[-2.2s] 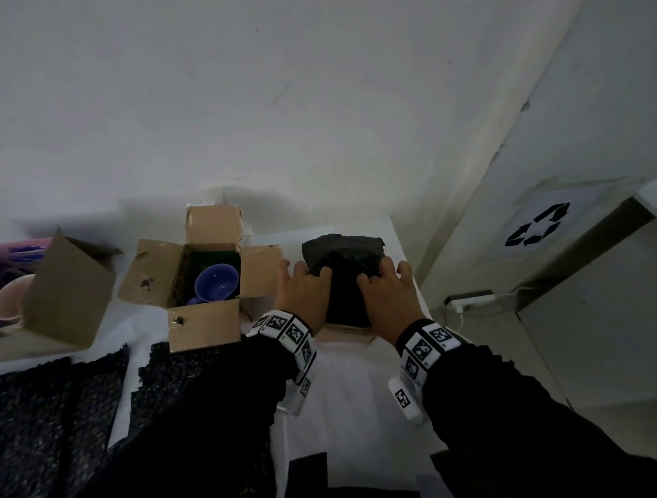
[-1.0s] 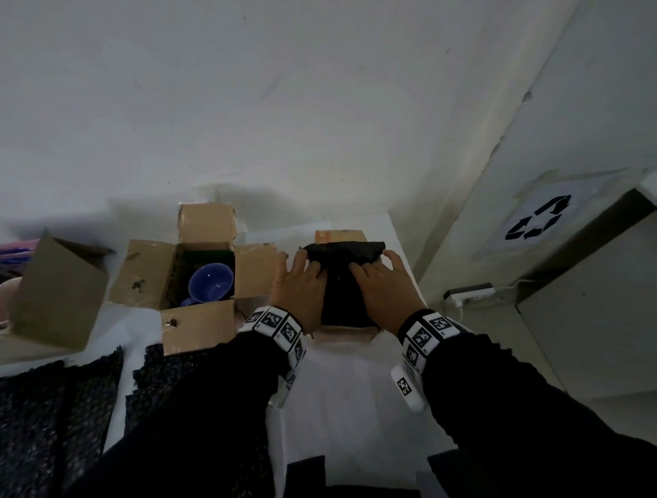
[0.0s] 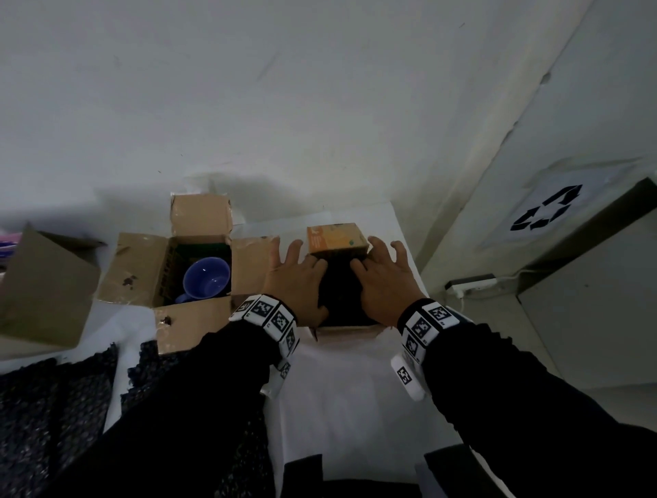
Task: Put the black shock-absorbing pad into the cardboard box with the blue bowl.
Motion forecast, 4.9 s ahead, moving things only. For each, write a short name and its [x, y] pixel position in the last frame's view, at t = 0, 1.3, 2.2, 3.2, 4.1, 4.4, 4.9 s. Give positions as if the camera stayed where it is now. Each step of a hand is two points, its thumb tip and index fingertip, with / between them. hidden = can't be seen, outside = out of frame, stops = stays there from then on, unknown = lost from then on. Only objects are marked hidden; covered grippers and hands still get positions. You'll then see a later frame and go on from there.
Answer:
black shock-absorbing pad: [341, 289] [345, 303] [347, 317] [321, 303] [327, 307] [341, 316] [341, 316]
left hand: [327, 306]/[317, 271] [330, 302]/[312, 307] [309, 348]/[326, 337] [301, 337]/[318, 320] [316, 339]/[321, 328] [325, 319]/[317, 300] [296, 271]/[295, 262]
right hand: [367, 292]/[365, 278] [382, 309]/[384, 311] [383, 342]/[363, 332] [331, 284]/[315, 267] [361, 284]/[353, 271] [369, 255]/[365, 246] [357, 224]/[350, 234]

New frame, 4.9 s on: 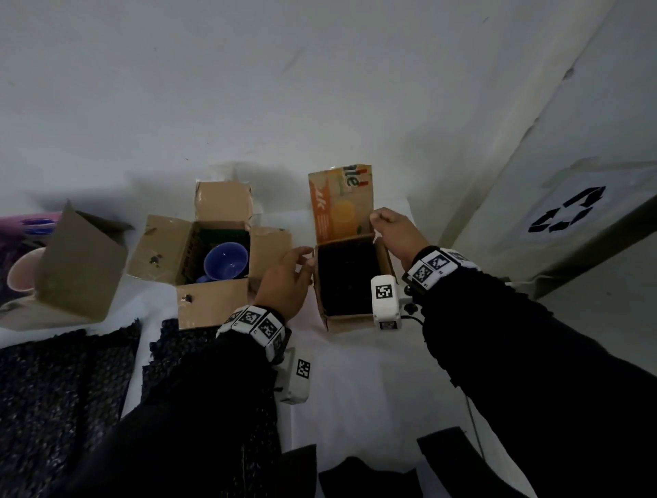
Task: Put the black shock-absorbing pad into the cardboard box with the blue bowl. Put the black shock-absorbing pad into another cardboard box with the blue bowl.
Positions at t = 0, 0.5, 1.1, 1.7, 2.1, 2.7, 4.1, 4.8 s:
small cardboard box with orange-printed lid: [349, 267] [356, 286] [354, 288] [356, 287] [357, 280] [356, 277] [362, 253] [362, 253]
black shock-absorbing pad: [188, 351] [188, 351] [188, 351] [188, 351] [188, 351] [188, 351] [238, 356] [187, 402]
left hand: [311, 257]/[311, 250] [332, 278]/[329, 271] [336, 325]/[341, 298] [344, 332]/[337, 300] [361, 317]/[356, 303] [354, 323]/[351, 299] [223, 368]/[224, 359] [154, 412]/[141, 394]
right hand: [372, 214]/[365, 224] [387, 272]/[382, 281] [371, 315]/[385, 312] [361, 324]/[386, 327] [365, 318]/[395, 329] [383, 314]/[390, 298] [259, 354]/[259, 347] [146, 450]/[187, 405]

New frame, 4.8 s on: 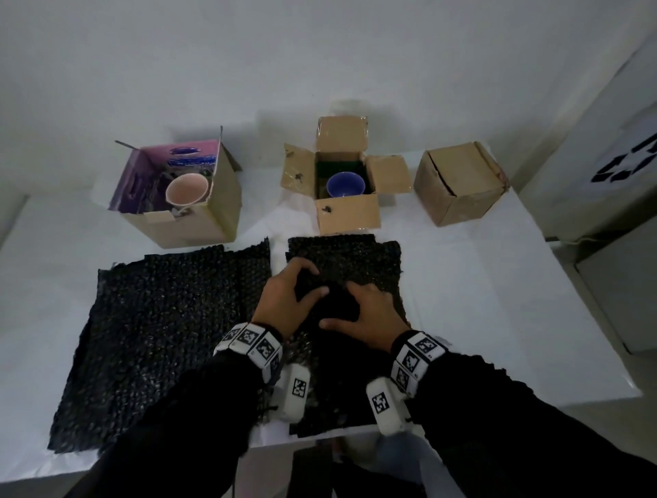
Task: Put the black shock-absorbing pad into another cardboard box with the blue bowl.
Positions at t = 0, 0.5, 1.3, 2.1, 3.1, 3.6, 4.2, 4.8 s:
black shock-absorbing pad: [334, 293] [368, 242] [372, 205] [339, 161] stops
left hand: [324, 288]/[315, 272] [337, 290]/[321, 257] [327, 184]/[326, 177] [317, 177]/[316, 171] [326, 178]/[321, 188] [329, 186]/[327, 177] [327, 217]/[326, 207] [340, 271]/[328, 237]
right hand: [322, 316]/[334, 294] [367, 255]/[374, 244] [422, 167]/[401, 187] [363, 165]/[353, 159] [362, 171]/[361, 169] [363, 175]/[357, 174] [364, 235]/[362, 229] [356, 272]/[352, 259]

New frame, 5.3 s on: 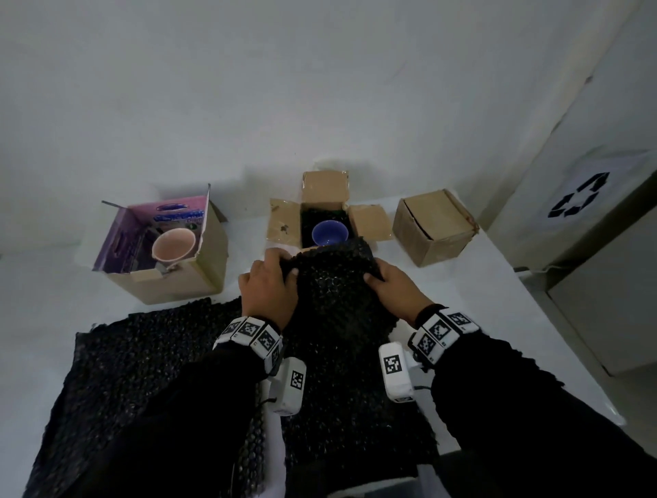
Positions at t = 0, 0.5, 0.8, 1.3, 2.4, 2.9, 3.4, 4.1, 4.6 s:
black shock-absorbing pad: [335, 282] [345, 286] [350, 279] [344, 251] [329, 245] [327, 245] [331, 249] hidden hidden
left hand: [296, 270]/[287, 258] [316, 292]/[320, 282] [326, 284]/[321, 266] [318, 236]/[316, 229] [319, 242]/[324, 241] [317, 241]/[323, 232] [324, 239]/[311, 246] [306, 234]/[303, 236] [315, 250]/[314, 221]
right hand: [362, 274]/[356, 264] [355, 311]/[354, 275] [387, 273]/[369, 271] [352, 222]/[357, 245] [340, 239]/[332, 242] [345, 240]/[328, 237] [344, 241]/[349, 251] [345, 223]/[348, 224] [344, 229]/[345, 224]

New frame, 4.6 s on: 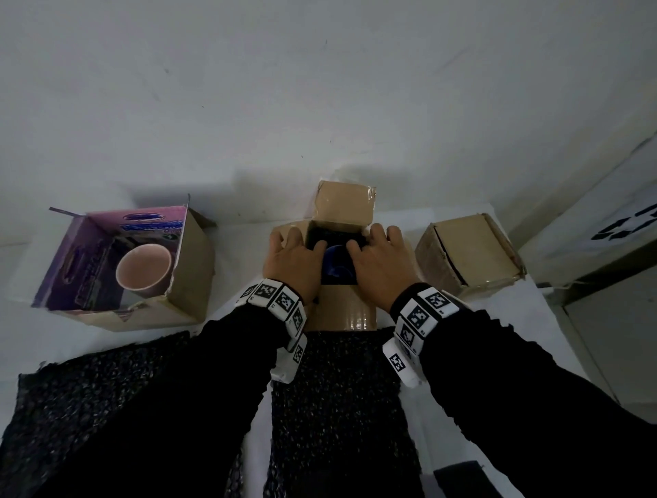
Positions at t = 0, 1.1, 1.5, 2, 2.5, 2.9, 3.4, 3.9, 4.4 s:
black shock-absorbing pad: [339, 366] [339, 366] [339, 366] [339, 366] [339, 366] [339, 366] [339, 366] [348, 381] [356, 385]
left hand: [320, 284]/[321, 247] [332, 266]/[328, 264] [328, 297]/[315, 298] [338, 294]/[317, 291] [322, 304]/[308, 296] [317, 309]/[311, 290] [319, 357]/[315, 347] [327, 393]/[339, 355] [311, 355]/[333, 339]
right hand: [358, 264]/[359, 255] [346, 273]/[347, 276] [343, 295]/[356, 297] [355, 271]/[376, 272] [338, 272]/[314, 260] [334, 268]/[318, 260] [351, 400]/[370, 367] [367, 393]/[356, 360] [385, 361]/[385, 358]

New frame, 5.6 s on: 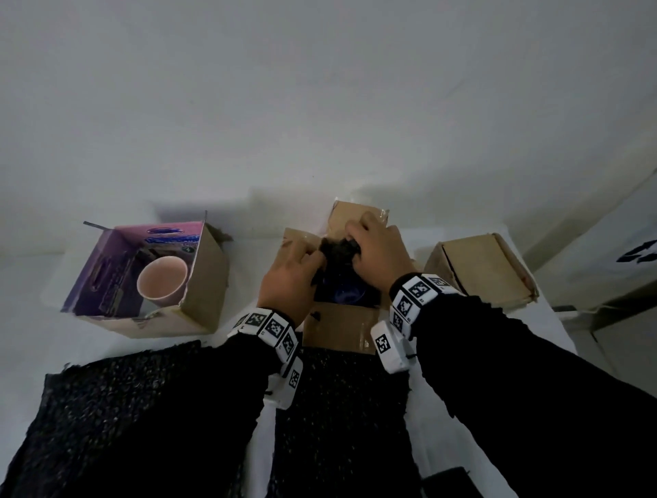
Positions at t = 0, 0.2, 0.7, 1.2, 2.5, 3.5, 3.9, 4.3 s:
black shock-absorbing pad: [340, 262] [335, 268] [335, 267] [336, 267] [329, 275] [325, 268] [329, 266] [330, 275]
left hand: [314, 282]/[320, 268] [328, 287]/[317, 281] [325, 294]/[318, 297] [311, 283]/[313, 290] [331, 325]/[309, 310] [316, 316]/[311, 310] [321, 312]/[312, 305] [324, 316]/[315, 297]
right hand: [355, 256]/[352, 243] [335, 253]/[349, 249] [346, 265]/[338, 255] [354, 259]/[343, 243] [348, 282]/[324, 264] [347, 269]/[344, 257] [355, 271]/[351, 261] [337, 283]/[327, 265]

